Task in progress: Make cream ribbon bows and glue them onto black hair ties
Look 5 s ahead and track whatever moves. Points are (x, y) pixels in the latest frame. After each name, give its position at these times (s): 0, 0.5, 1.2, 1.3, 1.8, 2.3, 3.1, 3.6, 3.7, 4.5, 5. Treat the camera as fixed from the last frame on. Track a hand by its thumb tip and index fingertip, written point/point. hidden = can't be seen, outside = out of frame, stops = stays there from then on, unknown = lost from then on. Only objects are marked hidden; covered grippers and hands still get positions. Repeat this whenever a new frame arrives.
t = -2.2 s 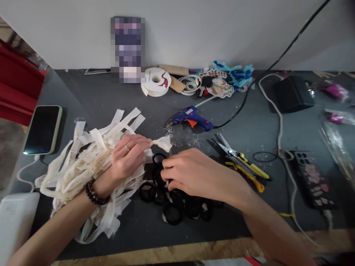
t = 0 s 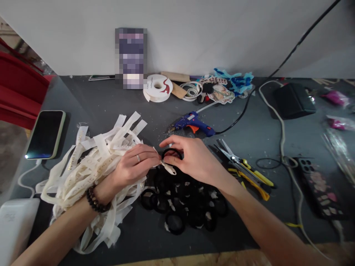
cream ribbon bow: (167, 167) (164, 167) (162, 166) (163, 164) (161, 153) (158, 150) (157, 156) (160, 150) (162, 147) (152, 154) (156, 150)
black hair tie: (172, 156) (170, 155) (169, 155) (169, 153) (160, 140) (155, 138) (152, 142) (154, 142) stops
left hand: (154, 163)/(162, 165) (152, 158)/(161, 162) (149, 155)/(160, 158) (153, 156)/(158, 156) (151, 148)/(157, 149) (147, 146)/(155, 146) (148, 150)/(152, 152) (155, 154)/(155, 151) (157, 155)/(156, 149) (152, 150)/(154, 152) (145, 150)/(152, 151)
right hand: (165, 159)/(160, 149) (163, 159)/(159, 148) (162, 158)/(159, 146) (162, 156)/(159, 144) (166, 145)/(161, 137) (165, 144)/(162, 132) (158, 149)/(157, 133) (159, 156)/(158, 134) stops

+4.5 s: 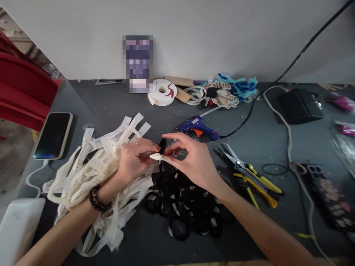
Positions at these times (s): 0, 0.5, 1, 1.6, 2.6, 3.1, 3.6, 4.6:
cream ribbon bow: (158, 157) (161, 152) (164, 155) (163, 150) (163, 151) (156, 126) (155, 117) (158, 117)
black hair tie: (163, 145) (161, 144) (161, 147) hidden (164, 143) (157, 121) (155, 112) (159, 111)
cream ribbon strip: hidden hidden hidden hidden (137, 144) (121, 145) (103, 146) (157, 160)
left hand: (157, 153)/(159, 154) (150, 152)/(157, 154) (155, 153)/(161, 157) (155, 152)/(157, 152) (146, 141)/(152, 140) unknown
right hand: (164, 156)/(162, 138) (163, 157)/(162, 139) (171, 146)/(160, 139) (162, 156)/(159, 146) (170, 150)/(168, 148) (165, 127)/(164, 128) (168, 124)/(160, 114) (157, 166)/(154, 153)

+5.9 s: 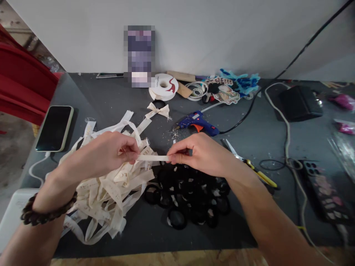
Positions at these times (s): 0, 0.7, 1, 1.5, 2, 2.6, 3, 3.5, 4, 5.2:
cream ribbon strip: (153, 158) (158, 158) (156, 156) (158, 160) (149, 182) (164, 166) (160, 158) (161, 168) (165, 158) (164, 159)
left hand: (135, 155)/(132, 162) (142, 162)/(138, 164) (139, 158)/(134, 167) (138, 165)/(133, 172) unknown
right hand: (168, 159)/(168, 164) (175, 156)/(178, 159) (176, 157)/(179, 161) (179, 156)/(179, 160) (174, 162)/(172, 167) (185, 164)/(181, 165) (173, 149)/(177, 148) (164, 160)/(181, 153) (171, 151)/(173, 149) (167, 146)/(169, 146)

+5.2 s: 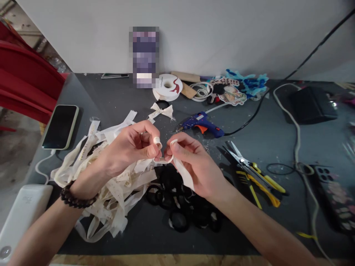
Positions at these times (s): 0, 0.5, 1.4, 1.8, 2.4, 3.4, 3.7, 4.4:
cream ribbon strip: (166, 159) (163, 157) (162, 157) (160, 152) (158, 147) stops
left hand: (165, 153)/(156, 142) (167, 168)/(160, 153) (164, 163)/(154, 157) (165, 159)/(155, 154) (160, 147)/(157, 149) (163, 147)/(156, 146) (164, 148)/(155, 150) (161, 150)/(161, 147)
right hand: (170, 146)/(172, 146) (158, 153)/(165, 153) (162, 146)/(165, 153) (162, 149)/(161, 148) (161, 150)/(158, 149) (162, 150)/(160, 148) (163, 151)/(160, 149) (170, 147)/(158, 149)

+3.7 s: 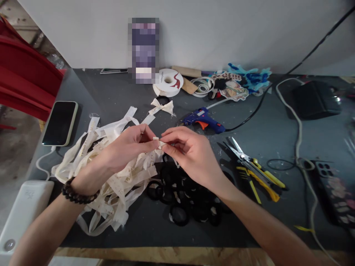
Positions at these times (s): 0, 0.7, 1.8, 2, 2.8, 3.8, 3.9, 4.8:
cream ribbon strip: (159, 143) (159, 144) (163, 136) (160, 138) (158, 141) (162, 144) (162, 144) (161, 140)
left hand: (164, 143)/(155, 145) (161, 146)/(161, 142) (162, 140)/(162, 137) (157, 137)/(157, 139) (148, 136)/(145, 142) (166, 145)/(161, 148) (166, 145)/(160, 148) (161, 135)/(158, 135)
right hand: (162, 146)/(160, 145) (170, 142)/(158, 144) (167, 140)/(163, 141) (165, 141)/(163, 142) (170, 137)/(171, 140) (171, 141)/(170, 144) (173, 141)/(172, 143) (166, 141)/(164, 143)

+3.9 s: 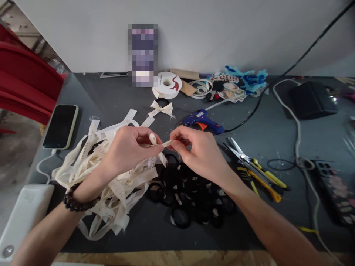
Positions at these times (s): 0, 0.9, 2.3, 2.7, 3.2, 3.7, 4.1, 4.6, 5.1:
cream ribbon strip: (162, 146) (161, 141) (158, 149) (161, 142) (163, 145) (163, 148) (165, 155) (158, 138) (165, 148)
left hand: (167, 147)/(161, 149) (161, 136)/(159, 137) (155, 143)/(161, 135) (167, 147)/(161, 139) (166, 145)/(161, 145) (167, 153)/(164, 153) (171, 159)/(166, 161) (165, 149)/(164, 138) (170, 147)/(163, 151)
right hand: (173, 142)/(172, 145) (166, 142)/(164, 144) (161, 150)/(162, 150) (163, 142)/(162, 144) (166, 140)/(167, 145) (164, 142)/(161, 135) (162, 141)/(166, 150) (167, 141)/(166, 143) (168, 145)/(170, 150)

